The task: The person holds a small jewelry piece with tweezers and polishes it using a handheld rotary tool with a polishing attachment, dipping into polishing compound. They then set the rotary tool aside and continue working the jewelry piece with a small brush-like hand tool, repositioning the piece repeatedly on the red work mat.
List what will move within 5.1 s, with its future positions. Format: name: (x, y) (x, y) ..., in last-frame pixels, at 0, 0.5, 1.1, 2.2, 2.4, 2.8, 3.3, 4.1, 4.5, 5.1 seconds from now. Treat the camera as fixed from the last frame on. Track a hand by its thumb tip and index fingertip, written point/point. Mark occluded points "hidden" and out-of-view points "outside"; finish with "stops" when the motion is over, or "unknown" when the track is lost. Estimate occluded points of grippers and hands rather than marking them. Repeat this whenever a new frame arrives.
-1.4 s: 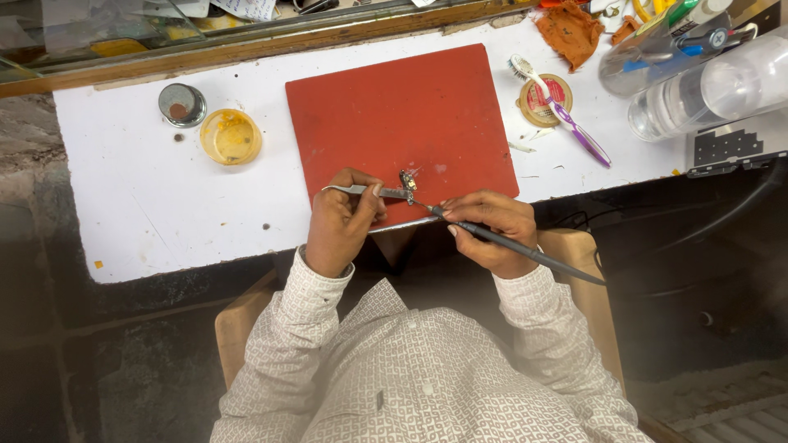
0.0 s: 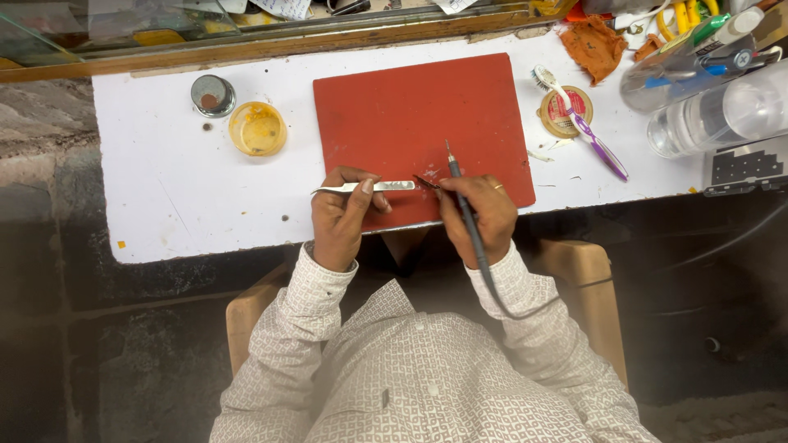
metal tweezers: (369, 187) (378, 190) (389, 193) (392, 188) stops
black corded soldering iron: (467, 212) (516, 213) (504, 232) (499, 244) (499, 244) (499, 243) (500, 241) (501, 240) (498, 236) (498, 235)
left hand: (367, 181)/(373, 182) (388, 187)/(392, 188) (404, 190)/(405, 191) (407, 184)/(406, 186) stops
right hand: (441, 189)/(446, 180) (492, 191)/(493, 171) (485, 223)/(489, 204) (477, 230)/(471, 213) (476, 229)/(472, 212) (477, 229)/(472, 212) (479, 228)/(474, 211) (479, 226)/(475, 211) (478, 225)/(471, 207) (474, 221)/(467, 205)

